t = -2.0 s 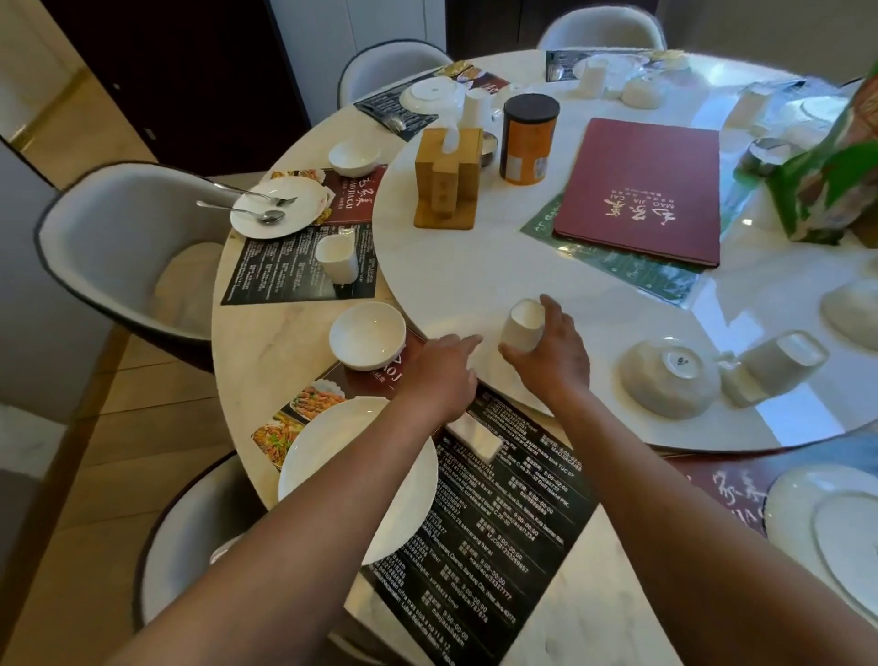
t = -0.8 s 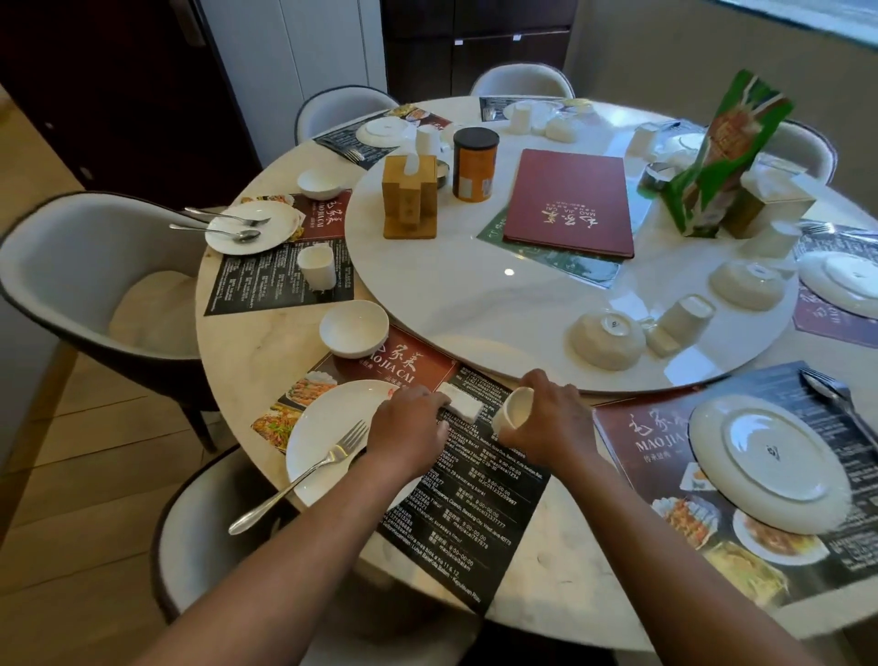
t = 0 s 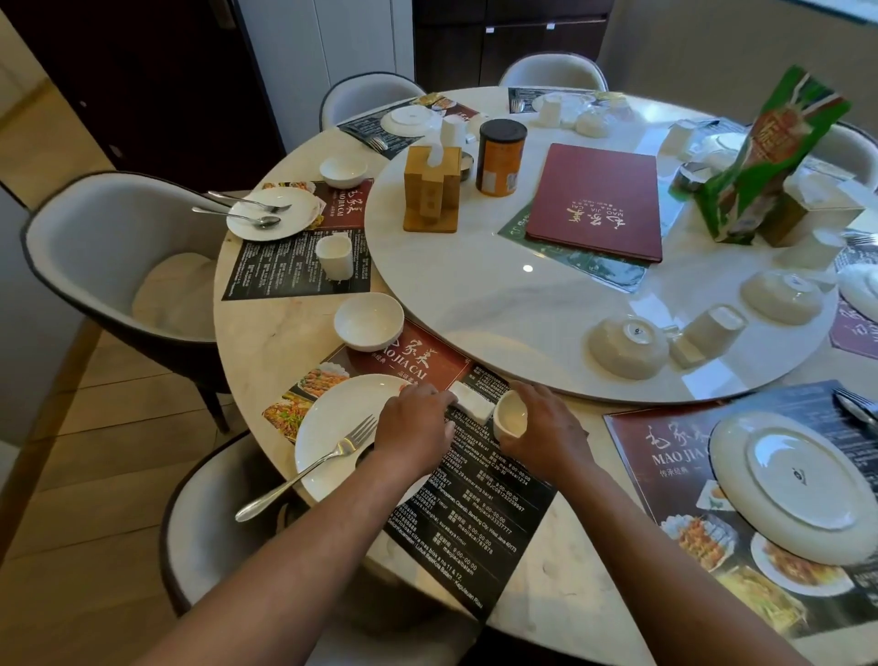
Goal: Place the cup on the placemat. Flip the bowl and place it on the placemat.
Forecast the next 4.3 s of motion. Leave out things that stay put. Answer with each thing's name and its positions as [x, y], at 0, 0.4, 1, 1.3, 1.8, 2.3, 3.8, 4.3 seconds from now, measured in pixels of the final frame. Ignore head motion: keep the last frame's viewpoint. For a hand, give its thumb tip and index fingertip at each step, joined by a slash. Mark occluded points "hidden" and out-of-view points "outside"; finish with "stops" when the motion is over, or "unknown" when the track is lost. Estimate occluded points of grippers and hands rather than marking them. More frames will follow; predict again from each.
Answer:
small white bowl: [628, 346] [628, 346] [628, 346] [628, 346] [628, 346] [625, 357] [647, 441] [656, 442]
left hand: [455, 415]/[455, 393] [455, 430]/[455, 401] [592, 512]/[587, 454] [670, 494]/[658, 435] [663, 419]/[655, 355] [628, 400]/[650, 363] [625, 442]/[618, 428] [632, 448]/[611, 432]
right hand: [495, 436]/[514, 376] [504, 434]/[544, 382] [631, 519]/[663, 486] [710, 512]/[731, 471] [714, 455]/[725, 415] [700, 432]/[697, 385] [742, 524]/[750, 479] [745, 524]/[753, 477]

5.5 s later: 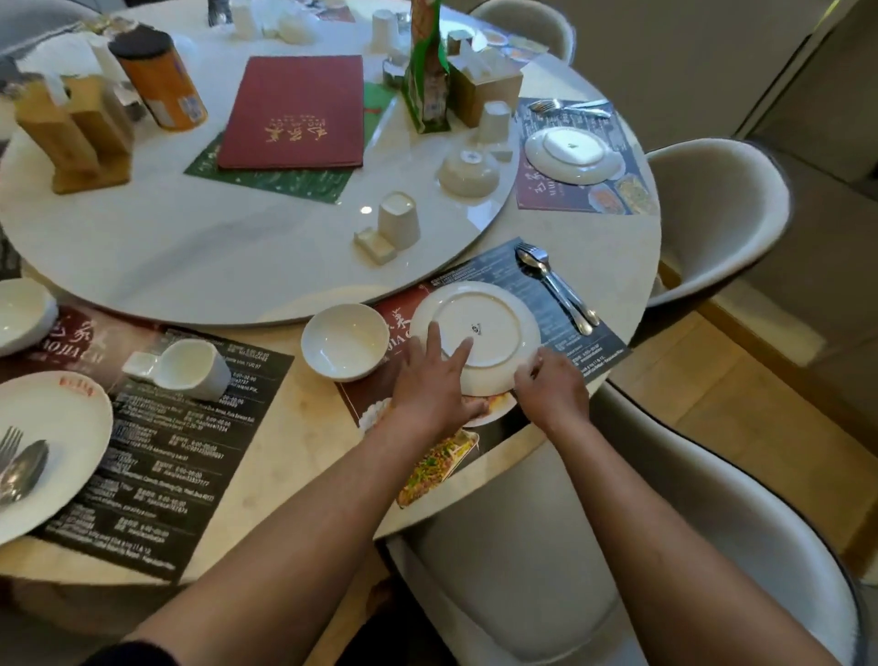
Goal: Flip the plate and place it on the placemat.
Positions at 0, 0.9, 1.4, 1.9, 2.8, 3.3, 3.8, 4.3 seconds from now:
white plate with red logo: [475, 336] [478, 373] [515, 367] [530, 370] [488, 384] stops
left hand: [487, 401]/[467, 333] [495, 451]/[478, 387] [513, 418]/[498, 374] [526, 412]/[508, 402] [464, 412]/[434, 416] [456, 415]/[423, 427] [493, 462]/[472, 454] [504, 458]/[478, 461]
right hand: [519, 366]/[529, 366] [503, 368]/[533, 363] [548, 345]/[560, 341] [595, 319]/[591, 328] [549, 373]/[554, 362] [550, 374]/[555, 365] [546, 354]/[549, 365] [546, 355]/[541, 361]

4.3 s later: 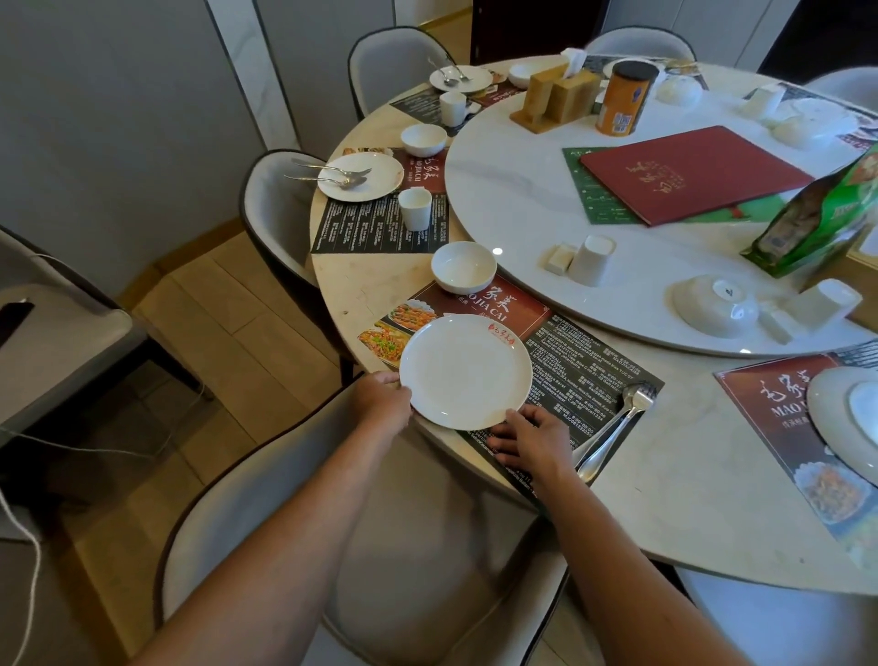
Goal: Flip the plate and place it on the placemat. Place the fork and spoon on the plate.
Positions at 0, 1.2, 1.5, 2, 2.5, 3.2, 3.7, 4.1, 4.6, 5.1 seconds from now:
metal fork: [620, 428] [642, 399] [600, 379] [436, 378] [430, 378] [423, 382] stops
metal spoon: [605, 430] [605, 430] [605, 430] [605, 430] [605, 430] [605, 430] [624, 426] [626, 421] [463, 405] [458, 400]
left hand: [402, 390]/[398, 375] [620, 415]/[615, 418] [595, 390]/[590, 395] [430, 382]/[431, 374] [419, 378]/[422, 371] [471, 393]/[462, 373] [631, 444]/[614, 433] [610, 427]/[608, 427] [455, 405]/[454, 398] [441, 403]/[441, 400]
right hand: [511, 411]/[506, 412] [677, 443]/[664, 437] [651, 421]/[642, 405] [525, 428]/[542, 386] [523, 427]/[541, 381] [541, 424]/[552, 380] [655, 473]/[677, 439] [650, 474]/[670, 437] [536, 449]/[547, 401] [533, 447]/[544, 399]

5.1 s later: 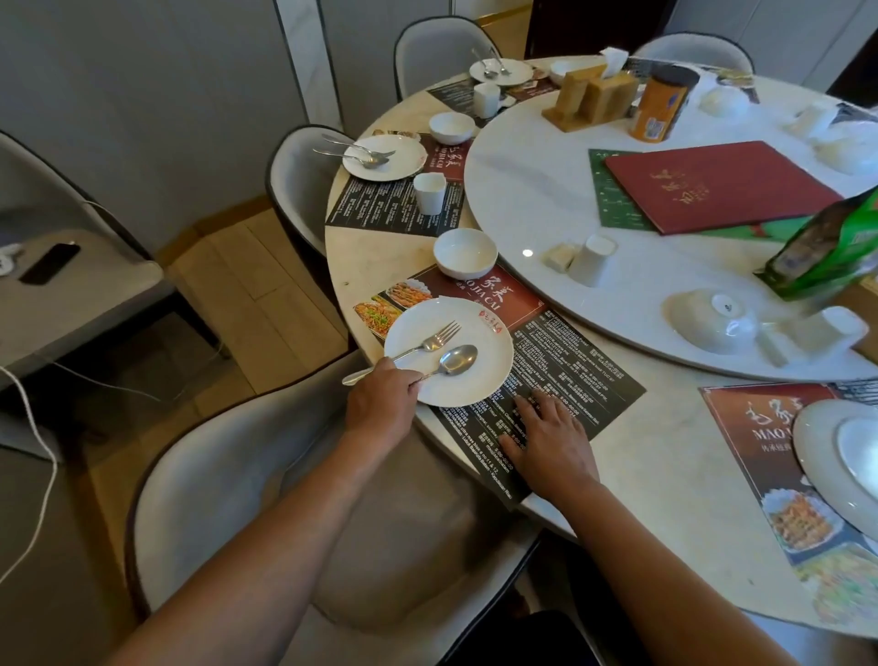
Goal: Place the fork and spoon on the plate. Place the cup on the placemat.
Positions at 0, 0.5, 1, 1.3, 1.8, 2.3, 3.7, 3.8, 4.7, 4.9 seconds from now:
white chopstick rest: [561, 257] [561, 257] [561, 257] [561, 257] [547, 261] [531, 265] [541, 324] stops
small white cup: [591, 260] [591, 260] [591, 260] [591, 260] [591, 260] [591, 260] [619, 274] [622, 275] [588, 345] [586, 345]
left hand: [416, 376]/[418, 374] [416, 379]/[416, 377] [454, 361]/[445, 338] [518, 311]/[504, 271] [527, 274]/[512, 252] [507, 304]/[494, 280] [532, 303]/[523, 276] [531, 307]/[523, 278] [533, 358]/[525, 324] [530, 361]/[522, 326]
right hand: [499, 430]/[519, 388] [500, 436]/[518, 389] [515, 406]/[523, 382] [541, 321]/[549, 292] [571, 262]/[557, 250] [524, 269]/[535, 259] [606, 287]/[607, 246] [594, 298]/[621, 251] [565, 357]/[609, 335] [563, 355]/[608, 336]

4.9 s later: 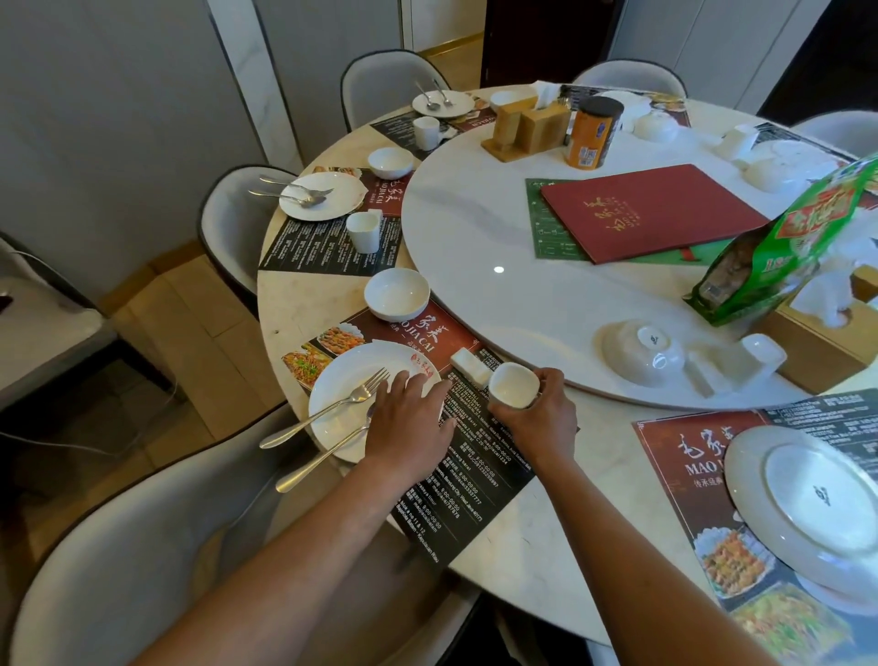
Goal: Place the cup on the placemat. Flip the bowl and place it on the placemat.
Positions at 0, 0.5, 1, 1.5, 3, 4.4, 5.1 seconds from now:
small white bowl: [643, 352] [643, 352] [643, 352] [643, 352] [661, 435] [670, 443] [670, 443]
left hand: [453, 410]/[446, 373] [450, 419]/[442, 379] [518, 446]/[510, 388] [642, 467]/[648, 402] [630, 411]/[632, 399] [650, 464]/[631, 427] [803, 612]/[818, 533]
right hand: [488, 401]/[534, 377] [483, 406]/[530, 375] [554, 442]/[593, 397] [682, 466]/[718, 432] [732, 499]/[732, 473] [738, 529]/[744, 491] [835, 616]/[872, 574]

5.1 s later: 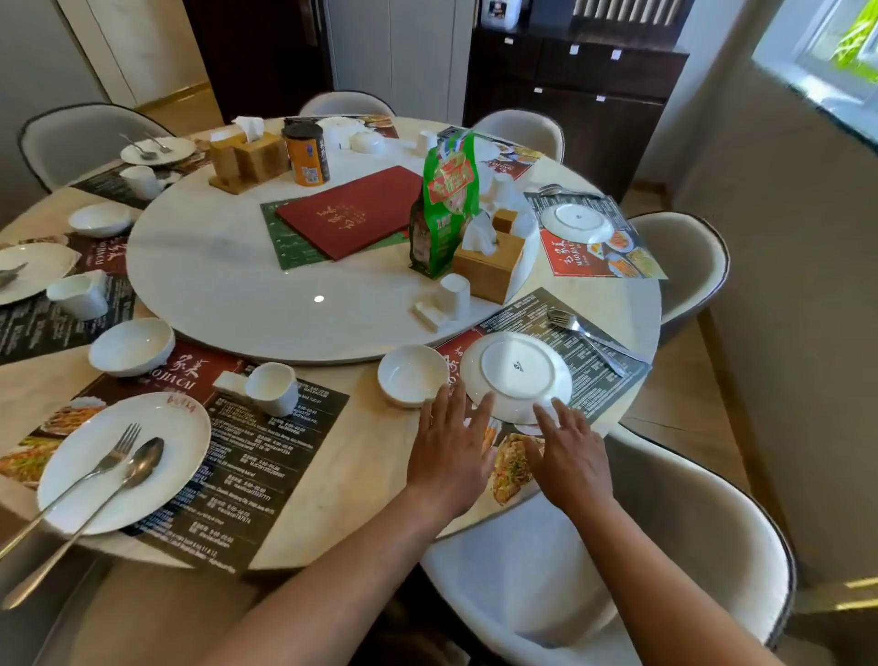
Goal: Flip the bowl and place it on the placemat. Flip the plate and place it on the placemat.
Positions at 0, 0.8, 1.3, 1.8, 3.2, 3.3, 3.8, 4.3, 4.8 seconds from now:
white plate with red logo: [516, 375] [520, 379] [542, 390] [524, 372] [526, 407] [527, 407] [534, 417] stops
left hand: [496, 442]/[488, 387] [547, 426]/[509, 373] [563, 446]/[523, 391] [484, 365]/[508, 378] [500, 439]/[508, 476] [484, 419]/[476, 450] [498, 452]/[501, 467] stops
right hand: [524, 437]/[539, 400] [543, 361]/[555, 372] [563, 385]/[569, 379] [562, 384]/[552, 367] [573, 400]/[570, 376] [576, 409]/[577, 387] [586, 405]/[572, 379] [590, 405]/[562, 389] [590, 405]/[571, 378]

